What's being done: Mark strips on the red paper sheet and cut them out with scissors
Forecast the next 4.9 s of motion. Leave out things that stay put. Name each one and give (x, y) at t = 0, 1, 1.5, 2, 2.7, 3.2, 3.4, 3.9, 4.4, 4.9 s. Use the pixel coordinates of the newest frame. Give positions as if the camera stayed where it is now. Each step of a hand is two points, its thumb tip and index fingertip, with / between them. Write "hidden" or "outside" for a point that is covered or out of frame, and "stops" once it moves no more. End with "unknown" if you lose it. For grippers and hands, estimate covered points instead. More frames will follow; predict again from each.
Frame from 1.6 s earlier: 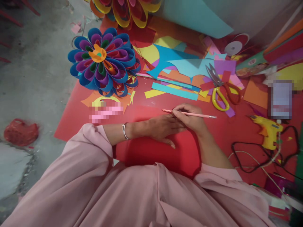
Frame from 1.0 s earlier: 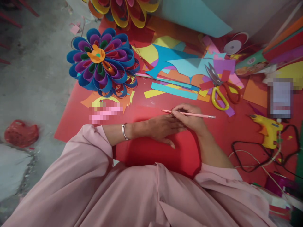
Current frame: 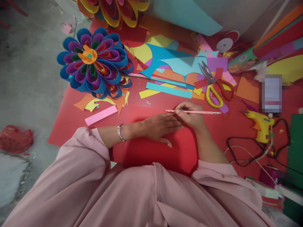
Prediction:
pink pencil: (193, 112) (193, 111) (201, 119) (202, 121) (198, 122) (198, 122) (198, 122) (209, 124) (207, 123) (207, 123)
right hand: (175, 110)/(176, 112) (175, 110)/(177, 112) (184, 111)/(185, 109) (184, 113)/(184, 115) (180, 113)/(180, 116) (181, 114)/(180, 116) (181, 114)/(180, 116) (191, 114)/(191, 117) (188, 114)/(188, 117) (188, 113)/(188, 117)

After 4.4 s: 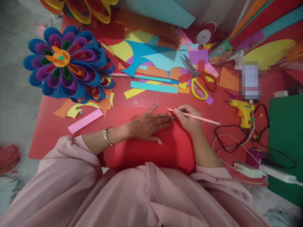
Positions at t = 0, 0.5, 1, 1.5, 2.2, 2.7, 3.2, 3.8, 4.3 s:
pink pencil: (193, 116) (193, 116) (193, 116) (199, 122) (197, 122) (198, 123) (206, 122) (205, 122) (213, 123)
right hand: (175, 109)/(175, 112) (175, 109)/(176, 112) (174, 109)/(175, 112) (182, 112)/(182, 113) (181, 112)/(180, 114) (181, 112)/(181, 114) (188, 111)/(187, 114) (188, 110)/(187, 114) (197, 109)/(194, 113)

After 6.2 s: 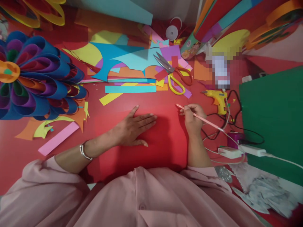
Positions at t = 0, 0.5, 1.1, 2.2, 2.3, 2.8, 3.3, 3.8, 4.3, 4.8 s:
pink pencil: (199, 117) (198, 117) (197, 117) (203, 117) (203, 116) (202, 116) (176, 119) (172, 109) (178, 106) (192, 103)
left hand: (149, 146)/(158, 122) (149, 146)/(159, 122) (149, 146)/(159, 122) (149, 145)/(159, 122) (149, 145)/(159, 122) (149, 145)/(159, 122) (149, 136)/(152, 124) (141, 120)/(138, 110) (142, 116)/(138, 114) (126, 102)/(126, 101)
right hand: (186, 106)/(185, 108) (182, 106)/(182, 109) (182, 106)/(181, 109) (189, 105)/(188, 108) (189, 104)/(187, 108) (188, 104)/(188, 107) (165, 114)/(164, 110) (161, 113)/(164, 106) (164, 109)/(167, 104) (178, 98)/(180, 97)

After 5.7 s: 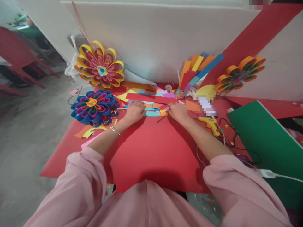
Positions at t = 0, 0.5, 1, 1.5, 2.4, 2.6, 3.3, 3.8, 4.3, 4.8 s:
pink pencil: (163, 112) (157, 111) (159, 116) (161, 106) (168, 114) (167, 150) (160, 154) (163, 144) (159, 111) (153, 121)
red paper sheet: (151, 151) (151, 151) (151, 151) (151, 151) (151, 151) (151, 151) (143, 146) (146, 146) (144, 147) (141, 148)
long red paper strip: (154, 98) (152, 99) (152, 99) (151, 98) (159, 104) (165, 136) (163, 150) (166, 150) (163, 153) (163, 153)
left hand: (145, 110)/(144, 110) (158, 156)/(160, 147) (157, 155)/(162, 144) (157, 155)/(161, 144) (154, 152)/(159, 141) (147, 152)/(153, 141) (155, 149)/(155, 135) (156, 151)/(156, 138) (160, 149)/(159, 138) (160, 146)/(159, 136)
right hand: (168, 108)/(170, 108) (169, 108)/(170, 107) (171, 111)/(174, 106) (166, 109)/(164, 109) (177, 114)/(179, 115) (177, 148)/(179, 150) (168, 156)/(167, 146) (168, 147)/(166, 139) (164, 117)/(162, 110) (160, 163)/(163, 150)

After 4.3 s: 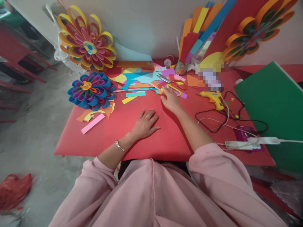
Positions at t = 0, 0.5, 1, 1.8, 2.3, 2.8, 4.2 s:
pink pencil: (158, 90) (151, 100) (151, 100) (151, 100) (151, 100) (151, 100) (146, 100)
red paper sheet: (144, 126) (139, 128) (138, 129) (143, 130) (143, 127) (143, 127) (144, 131)
left hand: (160, 127)/(158, 117) (160, 124)/(159, 115) (159, 122)/(156, 115) (158, 125)/(157, 113) (157, 122)/(154, 111) (157, 121)/(155, 113) (156, 122)/(155, 114)
right hand: (163, 95)/(161, 88) (160, 139)/(163, 128) (160, 138)/(161, 128) (160, 143)/(158, 133) (161, 140)/(158, 130) (160, 141)/(159, 131) (156, 105)/(154, 102)

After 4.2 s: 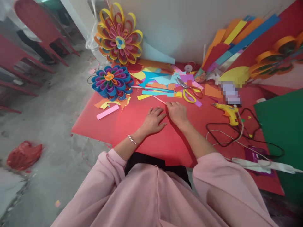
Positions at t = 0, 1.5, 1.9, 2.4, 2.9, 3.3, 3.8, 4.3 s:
pink pencil: (160, 100) (176, 87) (176, 87) (176, 87) (176, 87) (187, 89) (180, 143) (181, 141)
scissors with yellow and red handles: (189, 91) (189, 92) (199, 103) (196, 111) (200, 99) stops
left hand: (166, 123)/(166, 115) (167, 126)/(168, 117) (168, 128)/(168, 116) stops
right hand: (170, 106)/(167, 104) (188, 97)/(196, 88) (190, 104)/(193, 102) (192, 114)/(200, 108) (185, 92)/(186, 88) (180, 93)/(179, 93) (180, 137)/(176, 134) (180, 135)/(174, 131)

